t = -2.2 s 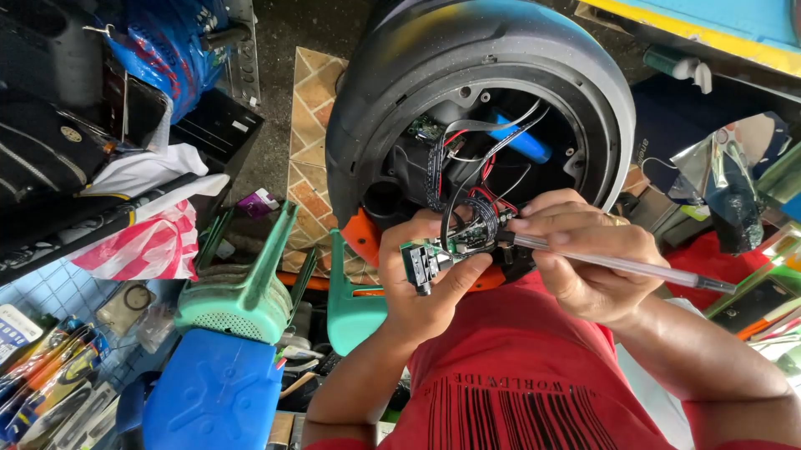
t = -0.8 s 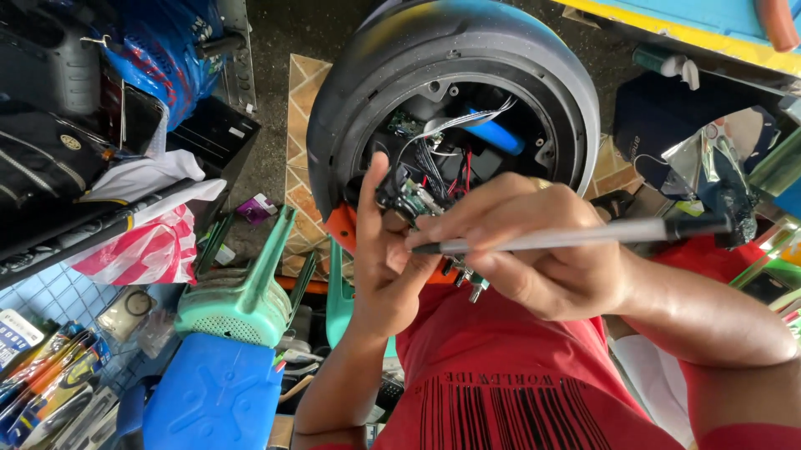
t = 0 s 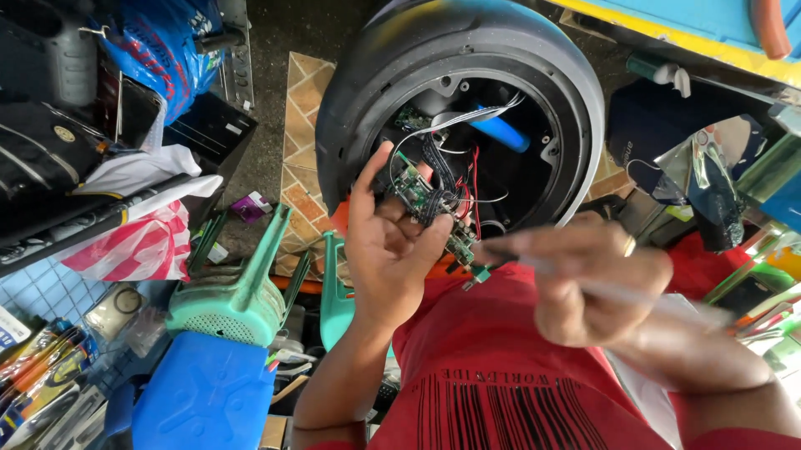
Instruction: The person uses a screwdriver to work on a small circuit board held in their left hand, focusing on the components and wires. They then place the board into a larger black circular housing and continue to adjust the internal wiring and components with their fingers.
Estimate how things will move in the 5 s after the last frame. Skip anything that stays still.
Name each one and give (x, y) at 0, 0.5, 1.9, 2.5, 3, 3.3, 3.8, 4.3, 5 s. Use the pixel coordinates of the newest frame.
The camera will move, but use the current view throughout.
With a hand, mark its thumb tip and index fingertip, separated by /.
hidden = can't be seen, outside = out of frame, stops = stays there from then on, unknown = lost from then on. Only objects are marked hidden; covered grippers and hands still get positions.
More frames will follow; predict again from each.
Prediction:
green circuit board with knobs: (441, 222) (445, 217) (462, 237) (468, 234) (468, 232) (467, 232) (467, 232) (466, 227) (468, 223)
clear pen-like screwdriver with black ends: (601, 288) (577, 283) (591, 305) (594, 302) (601, 299) (594, 301) (590, 299) (588, 296) (587, 290)
left hand: (444, 221)/(389, 153) (429, 217)/(393, 154) (451, 254)/(423, 213) (458, 253)/(428, 212) (459, 250)/(426, 214) (460, 249)/(429, 215) (459, 251)/(431, 215) (458, 246)/(425, 216) (460, 244)/(425, 212)
right hand: (559, 277)/(555, 263) (526, 257)/(532, 245) (523, 279)/(541, 270) (524, 274)/(543, 267) (533, 278)/(547, 264) (526, 274)/(537, 262) (525, 274)/(536, 261) (527, 273)/(532, 257) (522, 263)/(532, 252)

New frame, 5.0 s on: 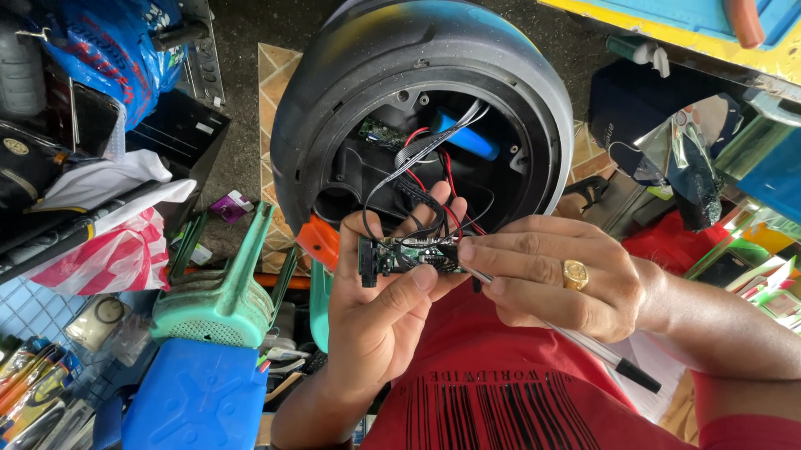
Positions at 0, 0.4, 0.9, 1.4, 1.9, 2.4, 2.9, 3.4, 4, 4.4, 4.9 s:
clear pen-like screwdriver with black ends: (554, 325) (553, 324) (544, 327) (548, 325) (549, 321) (546, 319) (549, 318) (655, 294) (681, 149) (676, 155) (671, 153)
left hand: (428, 275)/(390, 244) (427, 272)/(388, 245) (427, 269)/(386, 242) (428, 266)/(387, 239) (431, 267)/(389, 240) (428, 264)/(389, 240) (427, 263)/(388, 245) (421, 264)/(380, 243) (419, 264)/(384, 245) (411, 266)/(384, 228) (406, 270)/(385, 220)
right hand: (491, 294)/(499, 286) (493, 299)/(498, 283) (488, 302)/(500, 286) (495, 302)/(500, 286) (494, 298)/(501, 283) (490, 295)/(499, 282) (495, 298)/(497, 282) (558, 283)/(554, 285) (663, 147)/(668, 138) (650, 158)/(656, 146) (647, 158)/(649, 143)

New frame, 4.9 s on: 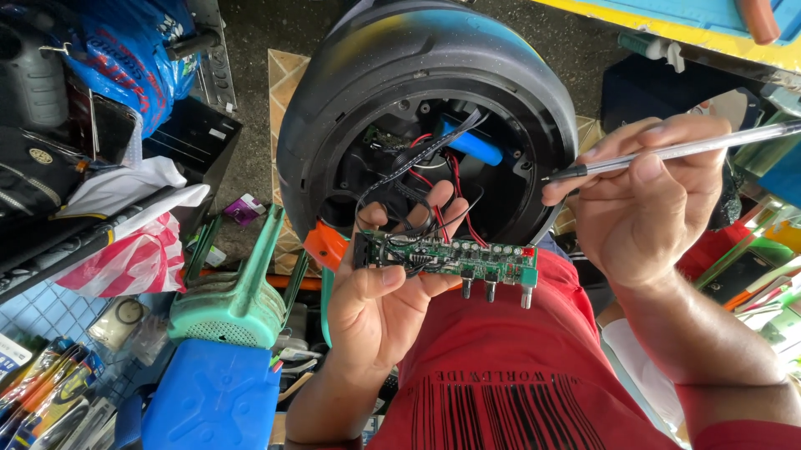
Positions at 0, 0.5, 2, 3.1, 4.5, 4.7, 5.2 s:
clear pen-like screwdriver with black ends: (673, 151) (663, 143) (655, 139) (652, 142) (652, 150) stops
left hand: (404, 273)/(383, 223) (408, 276)/(389, 220) (420, 277)/(401, 211) (425, 283)/(407, 223) (420, 281)/(402, 223) stops
right hand: (648, 157)/(651, 141) (633, 148)/(636, 138) (630, 142)/(630, 130) (631, 143)/(636, 134) (631, 148)/(636, 143) (632, 149)/(635, 142) (630, 152)/(630, 143)

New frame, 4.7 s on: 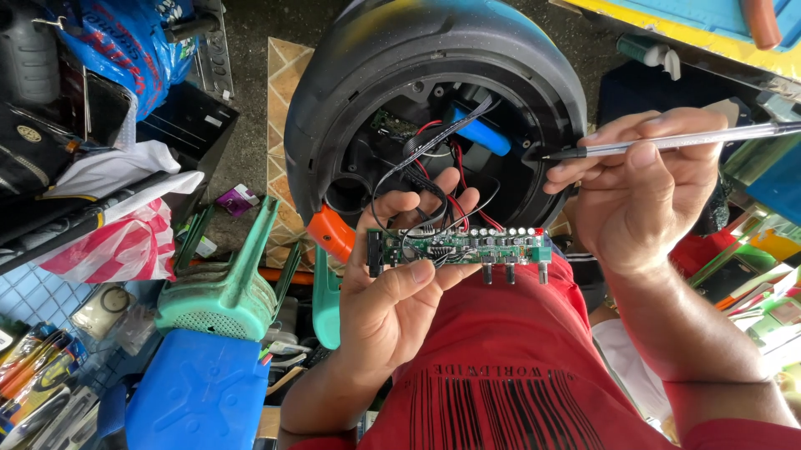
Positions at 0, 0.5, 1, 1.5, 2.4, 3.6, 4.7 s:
clear pen-like screwdriver with black ends: (663, 143) (664, 145) (642, 300) (582, 306) (668, 202) (561, 309) (564, 302)
right hand: (644, 141)/(647, 135) (642, 144)/(641, 135) (572, 293)/(572, 286) (516, 287)/(526, 274) (639, 205)/(633, 195) (507, 305)/(499, 274) (507, 291)/(499, 268)

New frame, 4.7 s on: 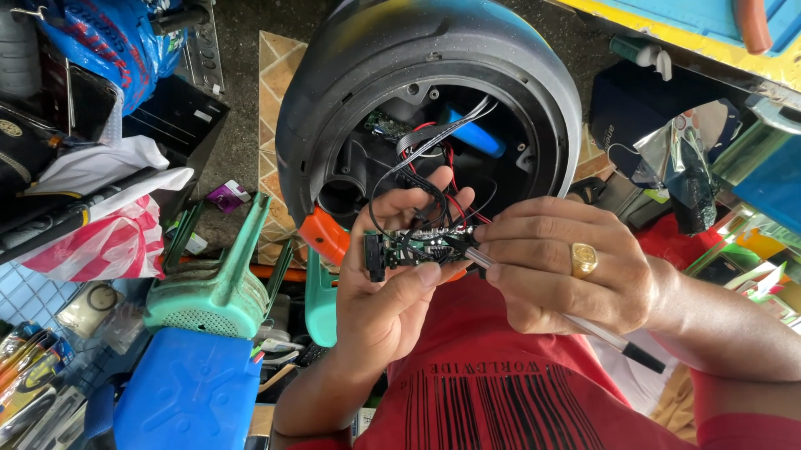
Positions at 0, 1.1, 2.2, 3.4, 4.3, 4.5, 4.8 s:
green circuit board with knobs: (441, 246) (442, 245) (446, 242) (434, 236) (428, 230) stops
clear pen-like screwdriver with black ends: (558, 309) (567, 298) (631, 276) (560, 215) (536, 228) (540, 237) (530, 246)
left hand: (436, 269)/(420, 201) (439, 269)/(422, 201) (430, 263)/(414, 201) (410, 261)/(389, 197) (370, 275)/(366, 209) (369, 283)/(362, 219) (381, 298)/(368, 222)
right hand: (502, 298)/(494, 274) (507, 282)/(500, 268) (577, 282)/(560, 259) (496, 272)/(534, 230) (494, 258)/(519, 225) (494, 255)/(519, 222) (482, 254)/(510, 222)

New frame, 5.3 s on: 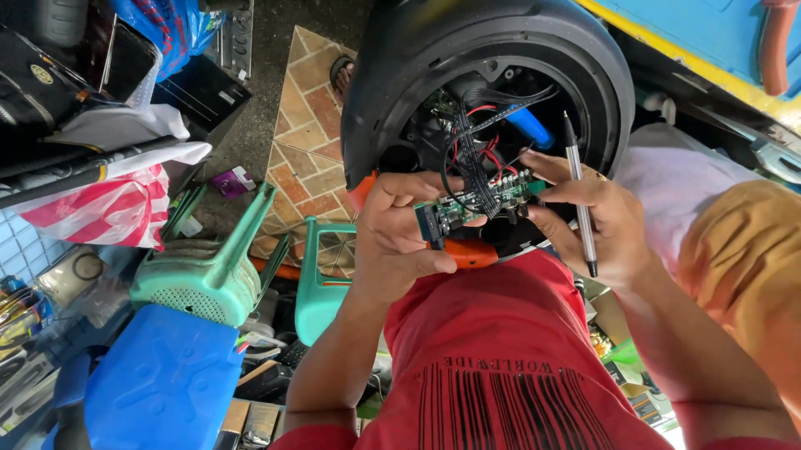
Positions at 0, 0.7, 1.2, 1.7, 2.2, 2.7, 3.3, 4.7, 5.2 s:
green circuit board with knobs: (479, 204) (481, 203) (450, 204) (420, 187) (435, 195) (435, 196) (467, 173) (450, 177) (444, 183)
clear pen-like screwdriver with black ends: (579, 194) (619, 206) (616, 305) outside outside stops
left hand: (453, 270)/(430, 196) (416, 230)/(415, 174) (435, 197)/(408, 145) (413, 181)/(394, 140) (430, 200)/(417, 137) (422, 167)/(414, 119) (457, 171)/(470, 112) (445, 161)/(456, 111) (434, 165)/(438, 113)
right hand: (523, 208)/(543, 192) (530, 237)/(560, 203) (520, 273)/(533, 250) outside outside (482, 238)/(467, 224) (466, 224)/(466, 214) (483, 222)/(487, 219) (505, 220)/(500, 214)

